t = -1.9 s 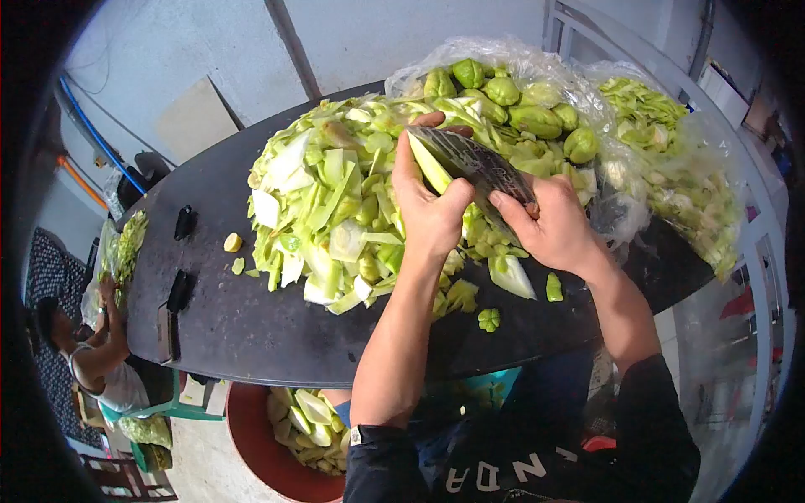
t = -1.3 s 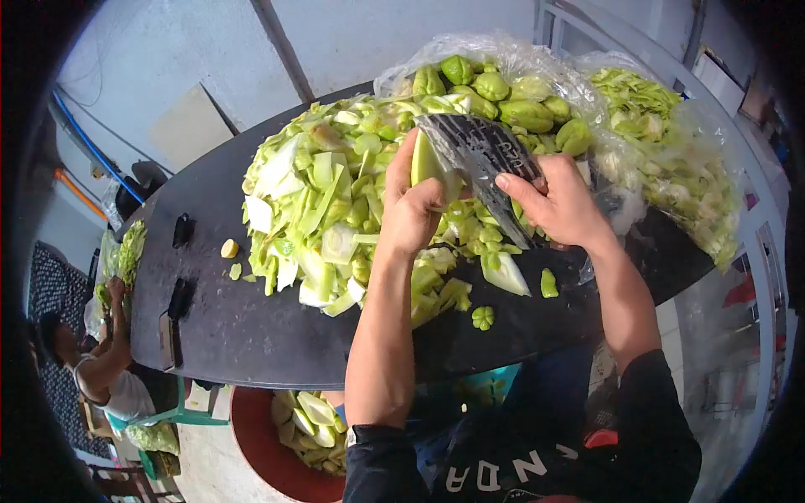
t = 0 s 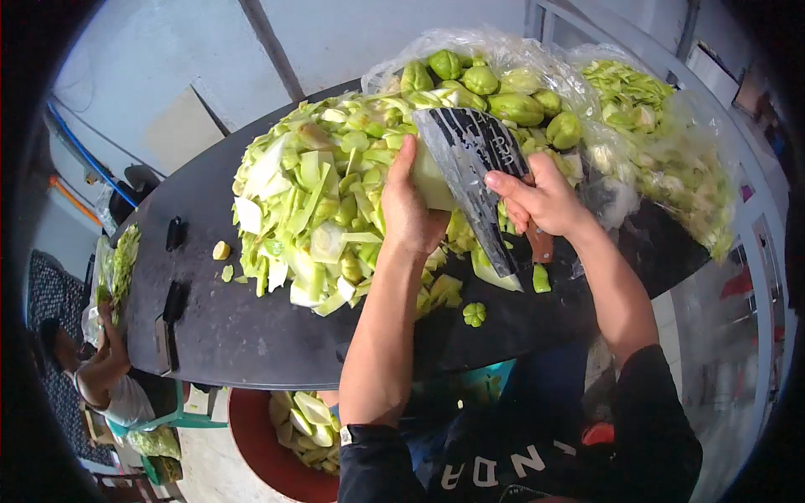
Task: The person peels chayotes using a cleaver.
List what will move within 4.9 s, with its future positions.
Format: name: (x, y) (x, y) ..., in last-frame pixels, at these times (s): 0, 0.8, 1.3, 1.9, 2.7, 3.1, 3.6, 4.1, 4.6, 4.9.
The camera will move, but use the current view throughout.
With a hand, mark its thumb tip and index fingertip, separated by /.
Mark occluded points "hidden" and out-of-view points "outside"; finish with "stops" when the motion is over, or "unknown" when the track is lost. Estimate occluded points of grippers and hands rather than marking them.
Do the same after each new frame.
dark-bladed cleaver: (484, 166) (499, 155) (506, 148) (491, 149) (476, 156) (486, 131) (485, 144) (554, 120) (564, 118) (571, 114)
peeled chayote half: (431, 180) (443, 169) (459, 173) (456, 166) (443, 171) (398, 160) (229, 300) hidden hidden hidden
left hand: (407, 135)/(441, 127) (403, 139)/(439, 131) (417, 144)/(455, 136) (427, 140)/(458, 140) (408, 144)/(436, 129) (365, 136)/(389, 116) (185, 307)/(190, 259) (251, 419)/(254, 411) (515, 193)/(522, 147) (528, 180)/(516, 154)
right hand: (490, 177)/(510, 200) (501, 167)/(518, 193) (501, 165)/(518, 188) (490, 172)/(508, 198) (481, 187)/(498, 198) (492, 159)/(504, 180) (506, 173)/(520, 171) (571, 146)/(581, 147) (576, 141)/(582, 147) (581, 140)/(588, 146)

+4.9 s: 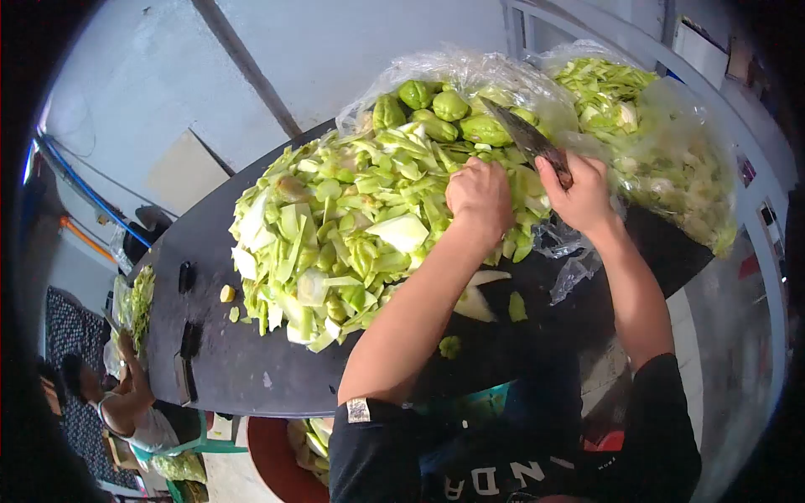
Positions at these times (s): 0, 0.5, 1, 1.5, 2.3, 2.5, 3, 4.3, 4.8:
dark-bladed cleaver: (528, 136) (513, 139) (519, 137) (530, 135) (389, 226) (397, 218) (388, 231) (420, 214) (426, 196)
peeled chayote half: (477, 190) (459, 177) (464, 176) (470, 176) (346, 187) (339, 190) (339, 191) (376, 204) (419, 215)
left hand: (499, 207)/(485, 182) (453, 200)/(433, 182) (478, 236)/(487, 196) (459, 200)/(461, 164) (272, 208)/(308, 172) (262, 208)/(301, 169) (266, 212)/(309, 169) (318, 197)/(352, 178) (359, 203)/(394, 185)
right hand: (541, 162)/(551, 167) (529, 164)/(541, 171) (529, 162)/(540, 172) (539, 161)/(549, 172) (400, 238)/(428, 251) (407, 225)/(432, 238) (401, 244)/(426, 255) (432, 224)/(460, 243) (437, 211)/(460, 237)

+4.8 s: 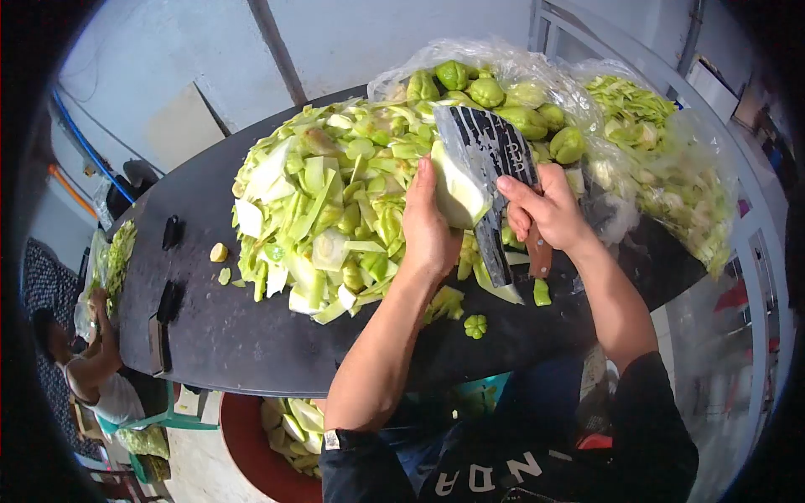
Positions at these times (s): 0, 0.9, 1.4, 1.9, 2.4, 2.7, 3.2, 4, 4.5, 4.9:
dark-bladed cleaver: (489, 163) (473, 177) (501, 150) (414, 241) (405, 225) (411, 220) (467, 188) (496, 159) stops
peeled chayote half: (457, 189) (448, 201) (388, 182) (372, 187) (391, 189) (396, 186) (401, 180) (421, 179) stops
left hand: (419, 158)/(450, 150) (408, 167)/(435, 178) (336, 169)/(379, 149) (314, 191)/(355, 161) (339, 193)/(377, 163) (359, 182)/(385, 158) (423, 192)/(398, 132) (425, 198)/(420, 134) (434, 196)/(423, 138) (446, 185)/(421, 136)
right hand: (500, 180)/(516, 209) (480, 207)/(495, 232) (501, 185)/(517, 203) (461, 263)/(464, 254) (456, 254)/(457, 242) (456, 255)/(461, 247) (485, 217)/(495, 220) (506, 190)/(515, 208) stops

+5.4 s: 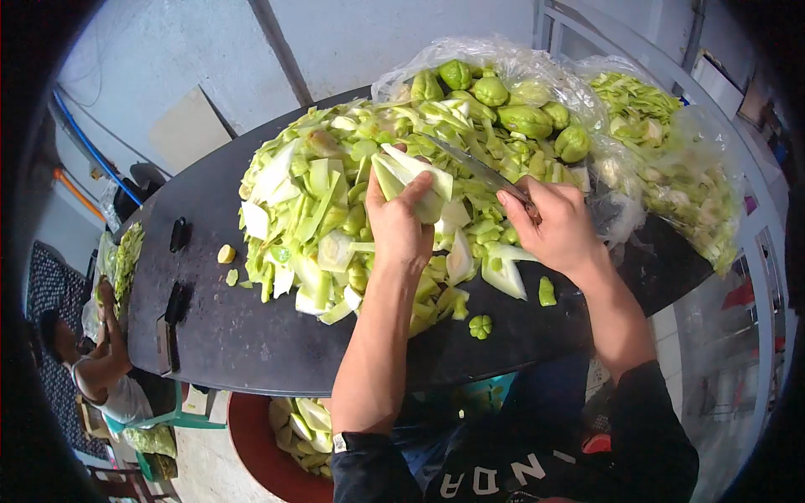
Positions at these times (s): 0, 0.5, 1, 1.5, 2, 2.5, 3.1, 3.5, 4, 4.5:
dark-bladed cleaver: (482, 170) (464, 199) (459, 213) (471, 186) (484, 150) (468, 179) (486, 162) (486, 157) (508, 152) (499, 162)
peeled chayote half: (410, 182) (400, 180) (409, 173) (416, 185) (422, 179) (426, 190) (426, 179) (432, 182) (436, 183) (441, 184)
left hand: (428, 174)/(405, 145) (429, 176)/(401, 148) (435, 178)/(410, 152) (444, 188)/(423, 147) (451, 185)/(430, 143) (444, 186)/(434, 153) (458, 186)/(427, 149) (464, 193)/(438, 149) (476, 199)/(440, 146) (481, 200)/(444, 149)
right hand: (505, 196)/(517, 200) (502, 222)/(510, 213) (507, 220)/(507, 213) (514, 198)/(516, 192) (521, 182)/(528, 174) (511, 196)/(514, 187) (517, 194)/(527, 183) (515, 180)/(527, 182) (520, 180)/(531, 185) (513, 187)/(522, 189)

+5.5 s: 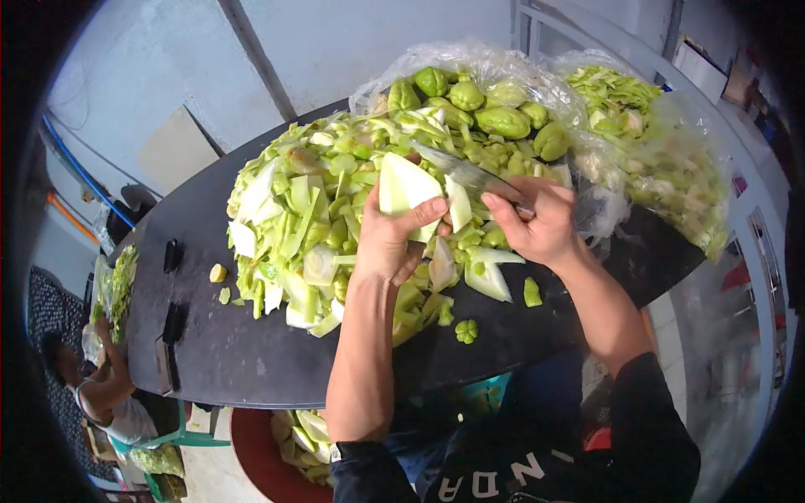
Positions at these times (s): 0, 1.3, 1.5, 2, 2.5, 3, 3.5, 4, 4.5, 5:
dark-bladed cleaver: (468, 175) (465, 209) (464, 170) (471, 198) (469, 162) (485, 137) (532, 114) (628, 96) (661, 101) (479, 197)
peeled chayote half: (407, 191) (405, 187) (412, 188) (406, 188) (400, 186) (304, 252) hidden hidden hidden hidden
whole green chayote: (551, 141) (551, 141) (551, 141) (551, 141) (551, 141) (551, 141) (551, 141) (551, 141) (563, 137) (447, 147)
left hand: (446, 204)/(420, 163) (444, 200)/(407, 153) (447, 200)/(412, 156) (436, 197)/(406, 157) (434, 190)/(400, 159) (298, 255)/(286, 225) (269, 449)/(264, 449) (474, 173)/(479, 143) (565, 156)/(550, 129) (451, 199)/(424, 147)
right hand: (487, 197)/(494, 198) (488, 207)/(497, 206) (486, 194)/(494, 193) (489, 206)/(500, 206) (490, 187)/(499, 188) (510, 168)/(522, 177) (543, 140)/(551, 147) (617, 117)/(617, 118) (648, 113)/(650, 121) (534, 207)/(538, 189)

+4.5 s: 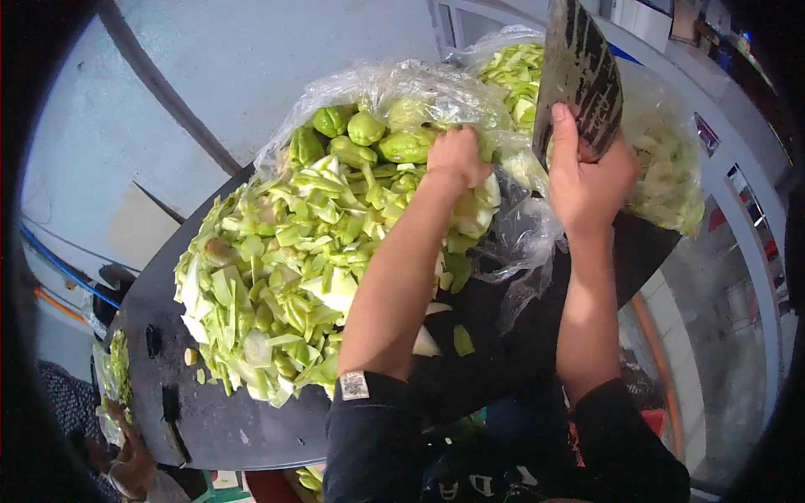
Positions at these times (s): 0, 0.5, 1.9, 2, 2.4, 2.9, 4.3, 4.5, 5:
dark-bladed cleaver: (579, 82) (318, 315) (303, 273) (288, 333) (320, 256) (307, 309) (281, 374) (330, 238) (304, 263)
whole green chayote: (481, 146) (308, 235) (271, 326) (270, 331) (270, 325) (254, 334) (272, 312) (277, 326) (264, 329)
left hand: (486, 169)/(464, 140) (324, 293)/(289, 239) (297, 355)/(256, 315) (296, 356)/(258, 315) (294, 353)/(255, 311) (234, 331)/(254, 305) (305, 337)/(259, 300) (305, 349)/(250, 303) (220, 319)/(249, 289)
right hand: (561, 107)/(568, 115) (387, 307)/(373, 299) (353, 276)/(346, 279) (334, 328)/(330, 329) (367, 263)/(357, 257) (344, 307)/(339, 307) (313, 350)/(309, 351) (364, 246)/(360, 243) (349, 276)/(342, 274)

